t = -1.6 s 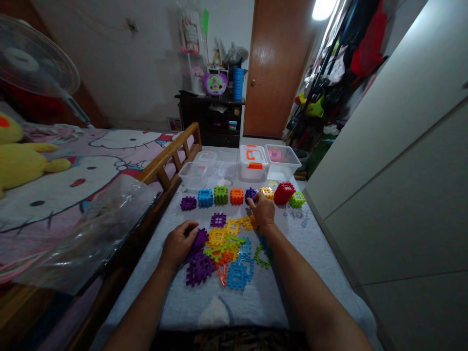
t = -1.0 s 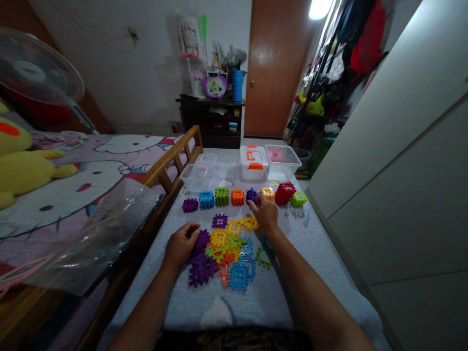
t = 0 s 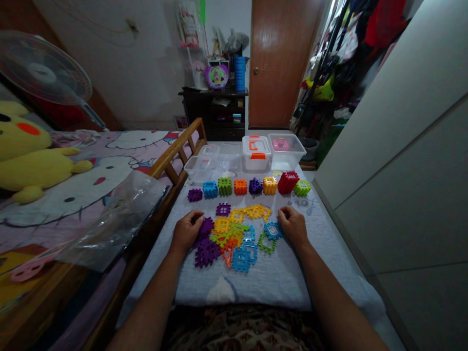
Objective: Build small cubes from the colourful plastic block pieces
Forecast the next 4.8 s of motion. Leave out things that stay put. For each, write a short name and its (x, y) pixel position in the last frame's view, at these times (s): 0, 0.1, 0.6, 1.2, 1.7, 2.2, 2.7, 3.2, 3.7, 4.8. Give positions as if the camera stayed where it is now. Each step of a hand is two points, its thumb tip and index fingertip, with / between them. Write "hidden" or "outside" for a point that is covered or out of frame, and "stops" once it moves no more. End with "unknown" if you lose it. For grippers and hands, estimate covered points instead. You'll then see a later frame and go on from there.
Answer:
light blue square lattice tile: (272, 230) (272, 230) (269, 231) (275, 222) (280, 212) (275, 220) (275, 219) (274, 220) (275, 221) (259, 219)
light blue square lattice tile: (241, 259) (241, 259) (241, 259) (241, 259) (241, 259) (241, 259) (241, 259) (245, 263) (238, 237) (233, 228)
left hand: (204, 217)/(204, 216) (204, 217)/(204, 216) (205, 217)/(205, 216) (205, 217)/(204, 216) (203, 218)/(204, 214) (216, 231)/(213, 219) (211, 229)/(210, 221) (243, 275)/(247, 261) (234, 235)/(240, 228) (238, 232)/(237, 216)
right hand: (280, 212)/(278, 216) (279, 212)/(279, 216) (270, 225)/(271, 223) (275, 217)/(279, 220) (284, 211)/(284, 207) (279, 220)/(277, 218) (279, 218)/(277, 215) (280, 219)/(277, 215) (280, 218)/(278, 216) (261, 225)/(259, 210)

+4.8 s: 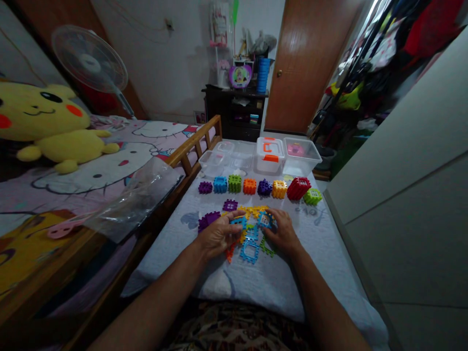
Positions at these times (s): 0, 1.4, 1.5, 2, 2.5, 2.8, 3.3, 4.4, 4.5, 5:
light blue square lattice tile: (264, 220) (263, 221) (263, 221) (263, 221) (266, 223) (267, 223) (265, 223) (222, 180) stops
light blue square lattice tile: (238, 224) (241, 224) (241, 225) (256, 219) (265, 220) (266, 221) (264, 220) (222, 177) stops
left hand: (243, 229)/(243, 214) (233, 227)/(245, 223) (233, 228)/(246, 223) (255, 228)/(264, 215) (263, 229)/(266, 219) (264, 230)/(267, 219) (261, 230)/(266, 216) (220, 186)/(224, 177) (219, 186)/(224, 176) (220, 186)/(226, 171)
right hand: (266, 227)/(265, 211) (284, 218)/(283, 215) (284, 218)/(283, 214) (286, 215)/(284, 214) stops

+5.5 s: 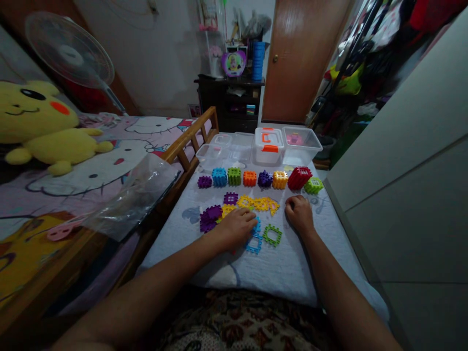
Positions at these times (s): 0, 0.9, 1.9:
light blue open square frame piece: (254, 243) (256, 244) (265, 252)
left hand: (251, 231)/(255, 228) (250, 255)/(250, 256) (267, 252)/(266, 244)

